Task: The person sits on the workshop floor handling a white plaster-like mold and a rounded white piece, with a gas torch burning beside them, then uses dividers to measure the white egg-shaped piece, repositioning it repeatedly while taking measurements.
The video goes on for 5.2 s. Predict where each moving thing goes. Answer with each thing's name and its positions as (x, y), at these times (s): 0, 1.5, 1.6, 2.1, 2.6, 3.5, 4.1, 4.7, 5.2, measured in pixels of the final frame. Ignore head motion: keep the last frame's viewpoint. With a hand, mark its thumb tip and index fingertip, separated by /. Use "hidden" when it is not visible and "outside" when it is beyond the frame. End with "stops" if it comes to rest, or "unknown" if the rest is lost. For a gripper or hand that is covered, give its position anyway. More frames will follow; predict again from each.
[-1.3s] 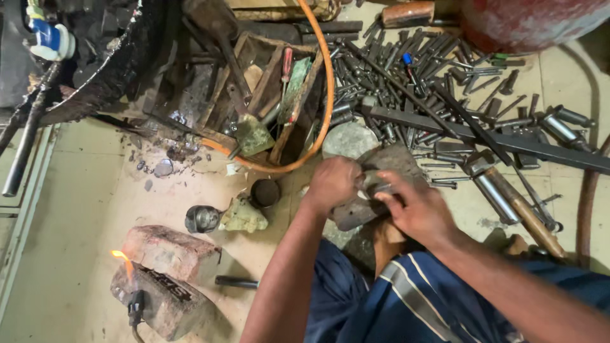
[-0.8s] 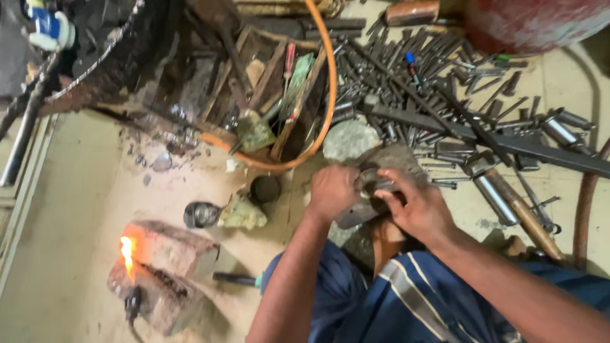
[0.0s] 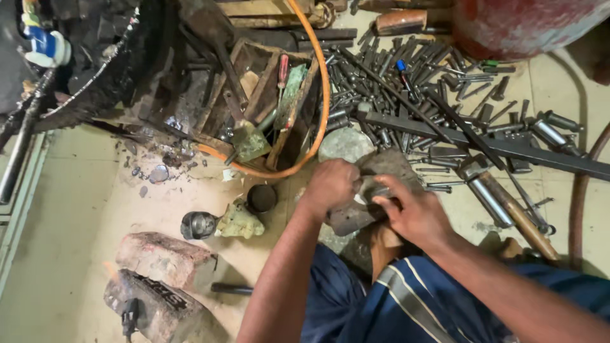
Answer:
left hand: (356, 181)/(350, 181) (355, 189)/(352, 182) (355, 181)/(352, 175) (354, 178)/(350, 178) (356, 199)/(350, 187) (355, 198)/(351, 192) (358, 183)/(355, 180) (362, 188)/(364, 163) (355, 182)/(348, 181)
right hand: (381, 202)/(382, 180) (378, 196)/(383, 173) (376, 201)/(378, 173) (375, 199)/(378, 175) (374, 200)/(378, 174) (382, 189)/(394, 165) (374, 199)/(378, 176) stops

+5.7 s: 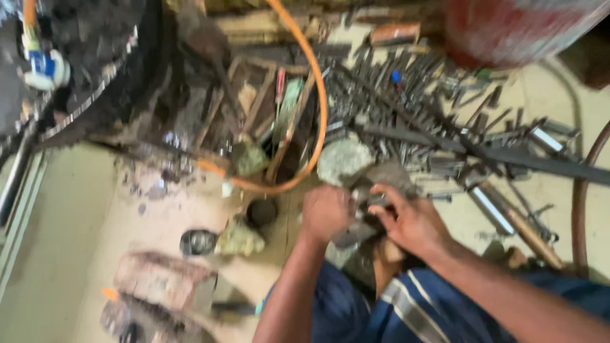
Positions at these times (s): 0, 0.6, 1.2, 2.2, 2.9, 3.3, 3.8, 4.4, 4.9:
steel ball-ended doming punch: (376, 200) (384, 199) (378, 205) (380, 204) (382, 200) (407, 214) (398, 327) (410, 331) (410, 331)
white domed cap: (358, 200) (360, 204) (358, 211) (362, 210) (360, 201) (358, 200) (393, 283) (434, 290) (438, 304)
left hand: (353, 205)/(345, 206) (350, 202)/(348, 201) (359, 192)/(354, 184) (360, 191)/(352, 175) (357, 200)/(350, 203) (347, 198)/(340, 204) (403, 267)/(397, 245) (410, 296)/(410, 268) (421, 317)/(423, 293)
right hand: (373, 213)/(375, 187) (377, 203)/(385, 179) (377, 213)/(380, 187) (377, 210)/(377, 187) (375, 210)/(381, 186) (400, 215)/(412, 188) (399, 322)/(388, 297) (466, 287)/(447, 270) (475, 323)/(463, 281)

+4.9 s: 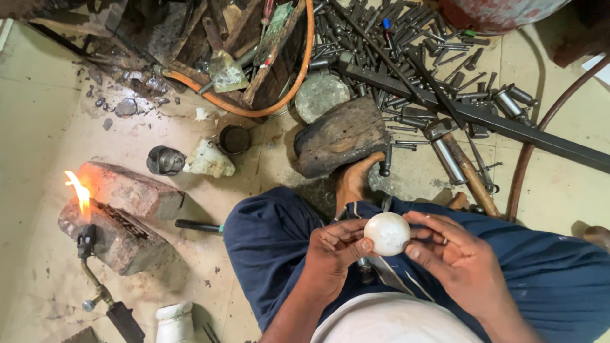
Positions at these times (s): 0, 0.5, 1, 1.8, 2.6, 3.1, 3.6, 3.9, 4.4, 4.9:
white domed cap: (387, 233) (392, 249) (410, 215) (445, 178) (445, 169) (441, 170) (437, 171) (372, 241) (371, 261) (350, 264)
white cylindrical mold body: (174, 324) (174, 324) (174, 324) (174, 324) (174, 324) (174, 324) (196, 293) (316, 262) (338, 270) (323, 271)
left hand: (370, 242)/(375, 225) (375, 252)/(385, 242) (378, 236)/(379, 223) (265, 248)/(266, 236) (272, 249)/(272, 237) (208, 312)/outside (215, 287)/(190, 281) (326, 266)/(315, 239) (347, 271)/(341, 245) (316, 269)/(312, 246)
right hand: (414, 250)/(412, 217) (385, 277)/(398, 224) (402, 234)/(415, 190) (407, 193)/(408, 164) (410, 187)/(405, 160) unknown

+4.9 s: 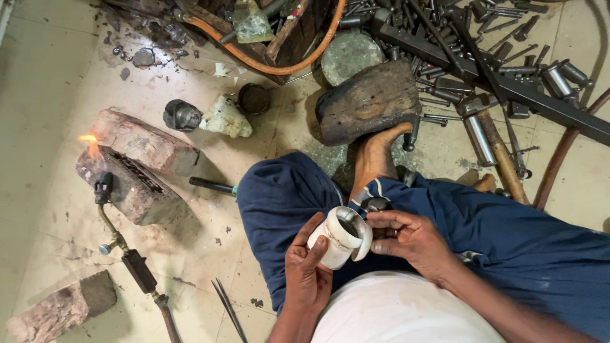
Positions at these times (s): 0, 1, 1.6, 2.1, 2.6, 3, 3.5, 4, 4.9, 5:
white domed cap: (360, 237) (388, 242) (392, 248) (390, 250) (374, 238) (366, 230) (367, 229) (365, 228) (357, 226) (357, 225)
white cylindrical mold body: (335, 239) (353, 247) (359, 253) (358, 253) (342, 246) (333, 240) (341, 242) (339, 242) stops
left hand: (326, 238)/(324, 216) (355, 250)/(353, 227) (362, 253)/(362, 232) (364, 252)/(364, 232) (345, 237)/(350, 223) (338, 237)/(318, 214) (371, 255)/(351, 205) (374, 249)/(352, 205) (367, 247)/(345, 204) (367, 247)/(345, 204)
right hand: (376, 247)/(366, 218) (385, 267)/(385, 211) (395, 275)/(380, 230) (393, 276)/(381, 229) (376, 256)/(363, 216) (367, 245)/(353, 206) (367, 252)/(358, 205) (366, 250)/(359, 203) stops

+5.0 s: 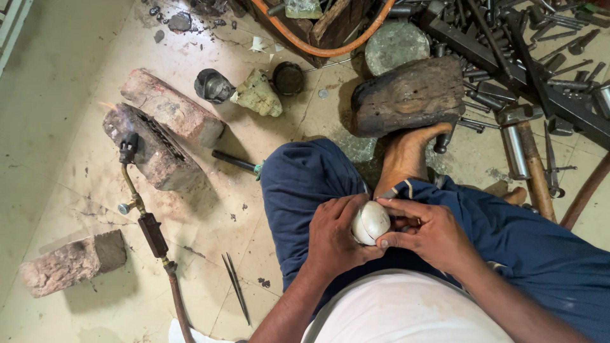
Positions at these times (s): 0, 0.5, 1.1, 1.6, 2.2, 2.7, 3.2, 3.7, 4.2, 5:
white domed cap: (374, 221) (374, 221) (373, 222) (370, 222) (358, 213) (386, 232) (390, 235) (385, 239) (406, 253) (422, 257)
white cylindrical mold body: (358, 232) (358, 231) (359, 233) (357, 234) (370, 253) (389, 277) (389, 280) (381, 284) (382, 272) (401, 276)
left hand: (381, 244)/(366, 198) (381, 243)/(365, 198) (380, 247)/(367, 197) (387, 248)/(365, 201) (358, 236)/(372, 195) (387, 259)/(402, 217) (395, 265)/(405, 222) (391, 265)/(398, 230) (415, 296)/(414, 244) (441, 322)/(421, 232)
right hand: (381, 243)/(379, 202) (378, 246)/(378, 194) (379, 246)/(380, 205) (378, 246)/(378, 199) (456, 221)/(451, 189) (419, 250)/(411, 217) (427, 253)/(410, 225) (424, 253)/(406, 225) (436, 285)/(411, 242) (452, 285)/(435, 255)

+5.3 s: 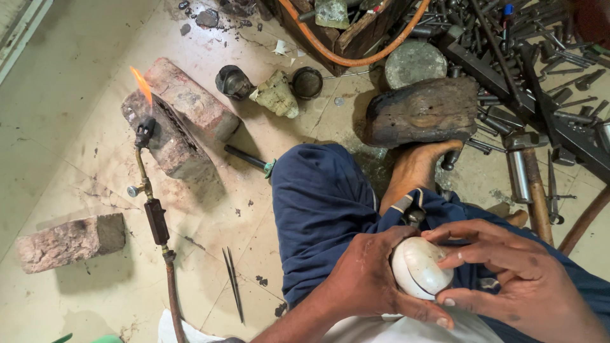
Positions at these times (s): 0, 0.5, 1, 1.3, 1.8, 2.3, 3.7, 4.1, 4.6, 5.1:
white domed cap: (424, 266) (427, 268) (429, 267) (427, 266) (412, 266) (405, 284) (414, 308) (360, 204) (357, 209) (362, 216)
white cylindrical mold body: (403, 283) (407, 286) (409, 285) (407, 283) (389, 281) (380, 292) hidden (375, 241) (370, 243) (368, 252)
left hand: (442, 325)/(423, 249) (446, 331)/(416, 217) (448, 333)/(425, 251) (445, 330)/(425, 237) (428, 315)/(415, 222) (419, 334)/(410, 237) (430, 339)/(418, 263) (382, 221)/(361, 190) (377, 223)/(355, 196) (385, 231)/(359, 198)
right hand: (448, 298)/(439, 265) (449, 299)/(444, 264) (451, 302)/(451, 263) (447, 301)/(442, 261) (442, 300)/(425, 260) (439, 312)/(420, 276) (468, 339)/(499, 257) (488, 342)/(475, 278) outside/(432, 281) (440, 339)/(426, 274)

